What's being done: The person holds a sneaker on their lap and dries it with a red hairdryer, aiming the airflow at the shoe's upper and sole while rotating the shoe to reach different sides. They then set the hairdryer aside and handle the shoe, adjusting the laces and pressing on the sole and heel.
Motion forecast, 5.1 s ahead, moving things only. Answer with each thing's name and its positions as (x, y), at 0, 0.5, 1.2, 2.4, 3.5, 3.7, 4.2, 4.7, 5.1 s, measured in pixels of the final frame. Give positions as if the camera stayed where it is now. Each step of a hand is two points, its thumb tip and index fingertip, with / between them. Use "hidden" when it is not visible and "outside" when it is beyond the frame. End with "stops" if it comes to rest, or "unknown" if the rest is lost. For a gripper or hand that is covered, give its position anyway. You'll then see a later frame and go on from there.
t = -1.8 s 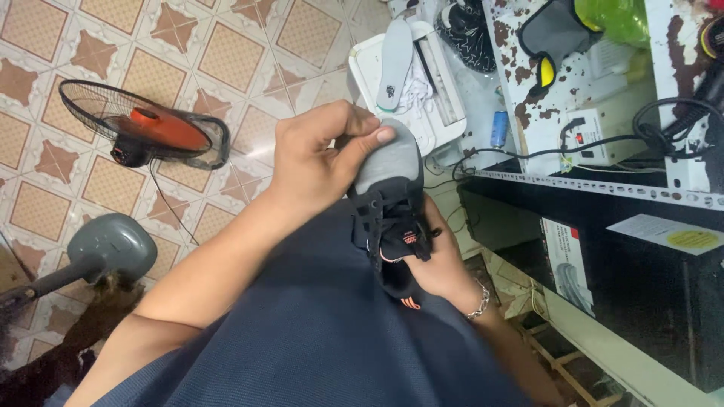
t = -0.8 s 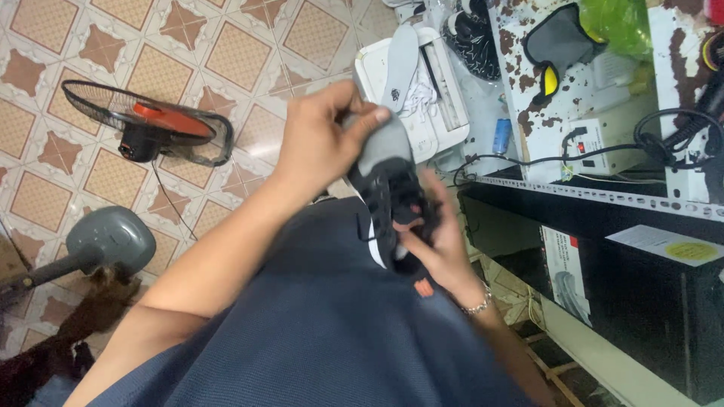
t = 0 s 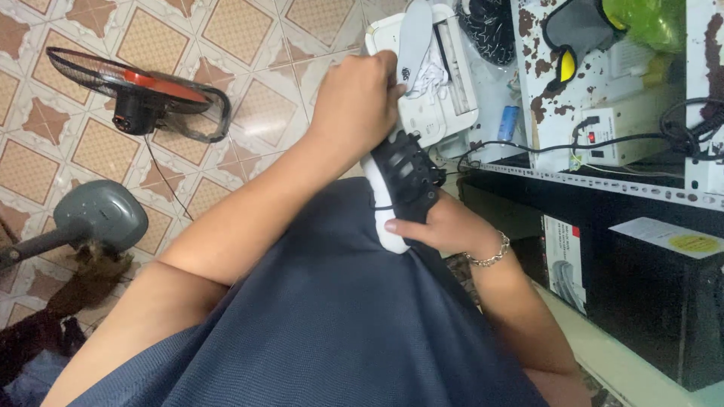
black and grey sneaker with white sole: (400, 172) (429, 160) (429, 167) (430, 188) (411, 191) (417, 197) (428, 189) (396, 167) (406, 179)
left hand: (405, 84)/(387, 84) (402, 142)/(417, 88) (440, 180)/(432, 75) (444, 149)/(452, 82) (406, 138)/(430, 94) (411, 152)/(441, 104) (455, 186)/(448, 97) (391, 83)/(400, 64) (407, 96)/(430, 56)
right hand: (393, 230)/(392, 202) (400, 235)/(402, 195) (388, 255)/(385, 235) (372, 273)/(374, 237) (335, 272)/(333, 218) (332, 271)/(332, 217) (337, 266)/(335, 225) (415, 280)/(410, 236) (434, 204)/(427, 137)

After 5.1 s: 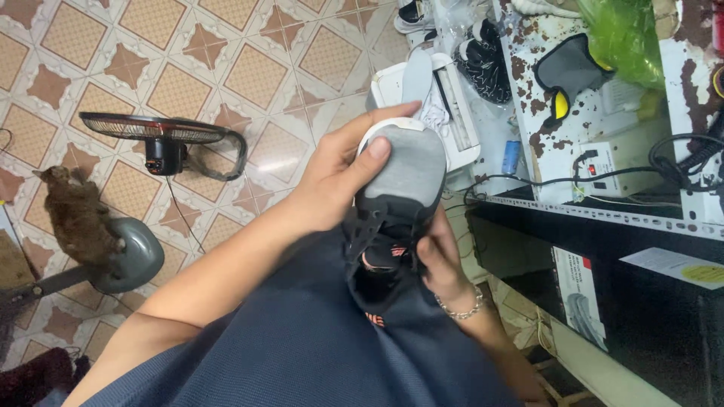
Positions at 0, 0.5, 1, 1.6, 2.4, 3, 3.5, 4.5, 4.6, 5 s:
black and grey sneaker with white sole: (395, 217) (391, 228) (403, 247) (415, 253) (436, 254) (442, 252) (443, 252) (395, 189) (393, 189) (401, 170)
left hand: (389, 147)/(410, 111) (402, 171)/(407, 133) (417, 200)/(416, 176) (423, 217)/(417, 174) (446, 206)/(444, 195) (464, 205)/(450, 197) (469, 199)/(467, 192) (395, 109)/(385, 106) (389, 110)/(374, 113) (346, 141)/(345, 126)
right hand: (422, 240)/(417, 176) (409, 265)/(421, 187) (410, 295)/(440, 207) (415, 302)/(441, 213) (448, 263)/(488, 187) (476, 217)/(485, 198) (495, 206)/(482, 180) (433, 185)/(384, 183) (429, 185)/(382, 184) (432, 183)/(398, 166)

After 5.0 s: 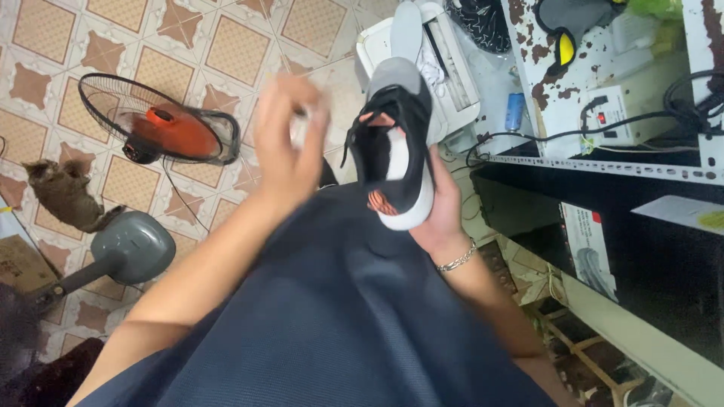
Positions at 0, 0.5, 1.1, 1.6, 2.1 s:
black and grey sneaker with white sole: (396, 138) (402, 138) (382, 182) (395, 205) (446, 226)
left hand: (330, 113)/(328, 96) (388, 246)/(383, 194) (324, 120)/(321, 85) (426, 138)/(441, 106) (492, 175)/(477, 148)
right hand: (431, 148)/(393, 134) (437, 158)/(402, 143) (422, 205)/(398, 179) (429, 268)/(423, 180) (412, 274)/(456, 200)

